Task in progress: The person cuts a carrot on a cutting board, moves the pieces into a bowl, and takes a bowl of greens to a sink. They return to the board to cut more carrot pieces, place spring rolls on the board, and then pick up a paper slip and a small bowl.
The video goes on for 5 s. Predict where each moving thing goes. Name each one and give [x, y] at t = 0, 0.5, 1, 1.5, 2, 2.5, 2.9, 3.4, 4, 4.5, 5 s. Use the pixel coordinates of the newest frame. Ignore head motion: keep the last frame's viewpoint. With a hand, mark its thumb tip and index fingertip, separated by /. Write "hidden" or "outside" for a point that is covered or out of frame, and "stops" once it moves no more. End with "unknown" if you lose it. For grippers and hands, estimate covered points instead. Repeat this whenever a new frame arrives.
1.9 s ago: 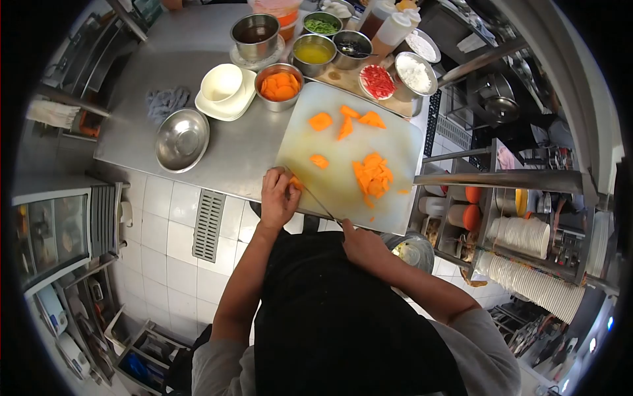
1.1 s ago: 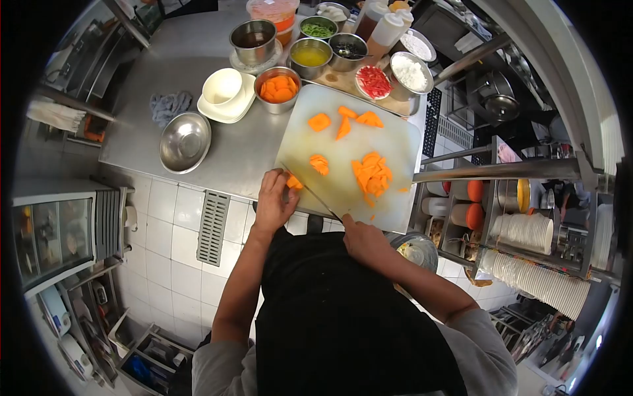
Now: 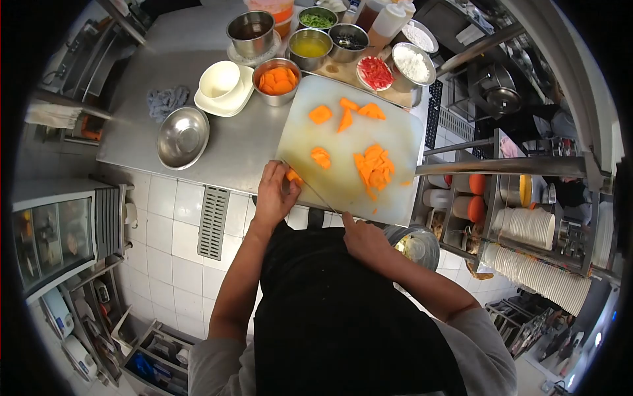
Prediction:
kitchen knife with black handle: [318, 195] [310, 190] [314, 192] [316, 196] [310, 189] [314, 193] [314, 196] [315, 198] [306, 190] [311, 194] [311, 196]
right hand: [348, 231]/[348, 217] [334, 220]/[335, 208] [343, 226]/[344, 213] [342, 231]/[343, 215] [332, 217]/[334, 205] [341, 227]/[344, 214] [342, 232]/[343, 218] [342, 234]/[343, 219] [330, 222]/[332, 209] [338, 229]/[341, 215] [338, 232]/[339, 215]

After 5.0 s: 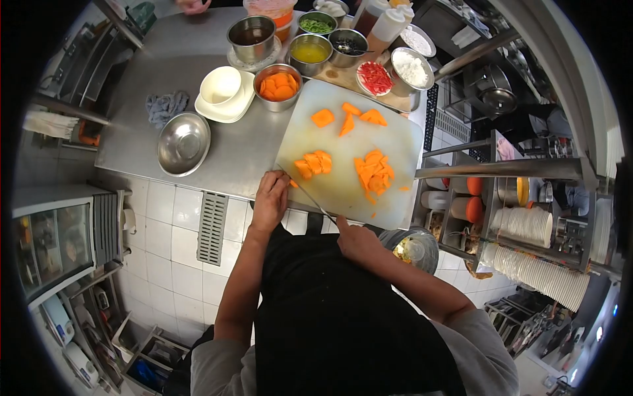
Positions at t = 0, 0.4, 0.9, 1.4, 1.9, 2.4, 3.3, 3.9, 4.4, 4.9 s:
kitchen knife with black handle: [314, 201] [314, 201] [313, 201] [321, 185] [364, 192] [365, 191] [360, 178] [359, 181] [360, 184] [369, 192]
right hand: [340, 237]/[342, 219] [341, 236]/[341, 219] [339, 233]/[339, 216] [350, 221]/[350, 208] [380, 227]/[381, 222] [380, 224]/[380, 221] [375, 217]/[378, 209] [369, 221]/[373, 207] [375, 220]/[378, 209] [379, 227]/[383, 224]

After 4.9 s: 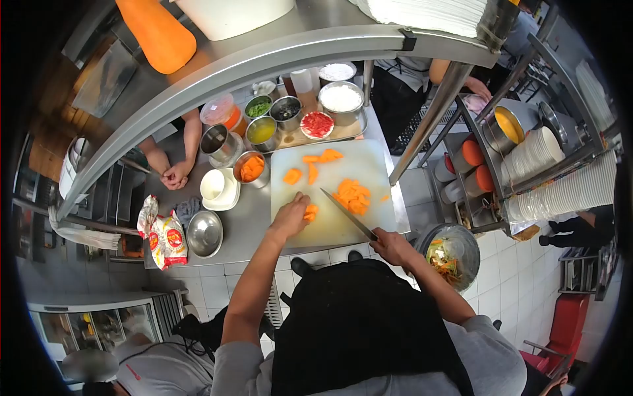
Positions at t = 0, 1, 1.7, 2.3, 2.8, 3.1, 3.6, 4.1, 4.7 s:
kitchen knife with black handle: [350, 216] [347, 214] [348, 214] [352, 215] [354, 216] [353, 215] [347, 214] [339, 220] [329, 224]
shallow steel bowl: [205, 234] [205, 234] [215, 236] [240, 232] stops
squarish carrot chunk: [293, 176] [293, 176] [293, 176] [293, 176] [293, 176] [293, 176] [293, 176] [303, 217] [305, 217]
handful of carrot slices: [310, 212] [260, 209] [213, 235] [241, 233] stops
small handful of carrot slices: hidden [302, 219] [302, 219] [306, 216] [326, 211] [310, 212] [226, 238] hidden hidden
left hand: [306, 219]/[307, 201] [264, 212]/[262, 205] [235, 239]/[231, 230] [306, 219]/[300, 204] [321, 212]/[323, 207] [307, 218]/[306, 211] [276, 197]/[272, 176] [309, 221]/[299, 206] [305, 222]/[299, 212]
right hand: [371, 240]/[377, 237] [368, 239]/[369, 233] [369, 240]/[373, 235] [373, 242]/[380, 241] [376, 241]/[377, 239] [375, 241]/[375, 239] [370, 238]/[373, 234] [367, 246]/[367, 238] [361, 247]/[360, 235]

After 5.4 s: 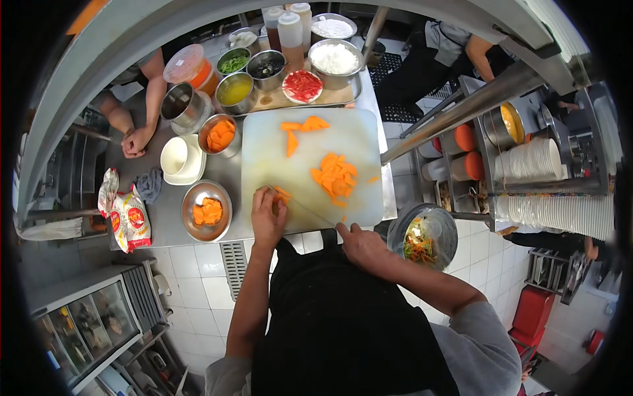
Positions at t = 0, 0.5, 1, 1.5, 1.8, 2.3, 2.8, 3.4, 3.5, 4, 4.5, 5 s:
kitchen knife with black handle: [311, 211] [311, 208] [298, 194] [306, 209] [305, 208] [295, 200] [301, 206] [303, 209] [303, 209] [292, 200] [304, 207] [303, 201]
right hand: [345, 240]/[343, 226] [344, 239]/[344, 228] [332, 225]/[332, 212] [339, 237]/[338, 225] [334, 232]/[333, 219] [331, 230]/[331, 218] [335, 239]/[335, 226] [337, 240]/[335, 228] [336, 238]/[333, 226] [329, 231]/[328, 217] [331, 233]/[327, 214] [331, 227]/[330, 209]

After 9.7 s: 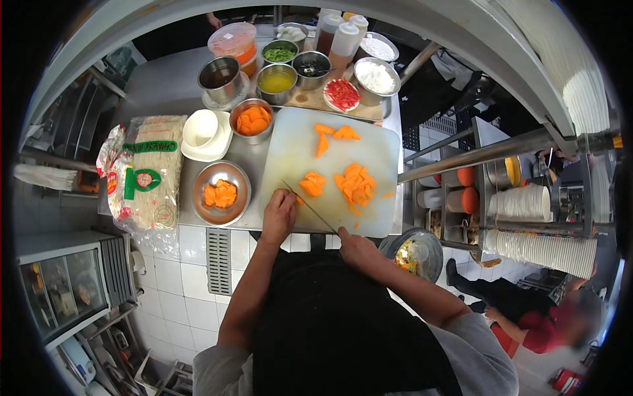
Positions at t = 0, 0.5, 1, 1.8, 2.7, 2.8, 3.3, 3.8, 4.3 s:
kitchen knife with black handle: [313, 209] [306, 203] [360, 191] [354, 204] [353, 222] [354, 224] [336, 207] [332, 203] [324, 213]
narrow carrot wedge: [321, 145] [321, 145] [321, 145] [321, 145] [317, 148] [309, 153] [298, 187] [305, 194] [302, 193]
handful of carrot slices: [313, 183] [313, 183] [313, 188] [278, 185] [221, 193] stops
left hand: [292, 202]/[295, 193] [292, 201]/[294, 193] [301, 195]/[322, 174] [282, 197]/[277, 177] [322, 153]/[322, 135] [314, 162]/[313, 145] [302, 194]/[297, 182] [302, 196]/[302, 188] [302, 197]/[301, 191]
right hand: [342, 243]/[344, 234] [335, 234]/[337, 223] [376, 230]/[379, 224] [373, 238]/[376, 236] [368, 259]/[371, 253] [369, 260]/[372, 253] [356, 243]/[359, 234] [354, 239]/[358, 230] [351, 250]/[353, 239]

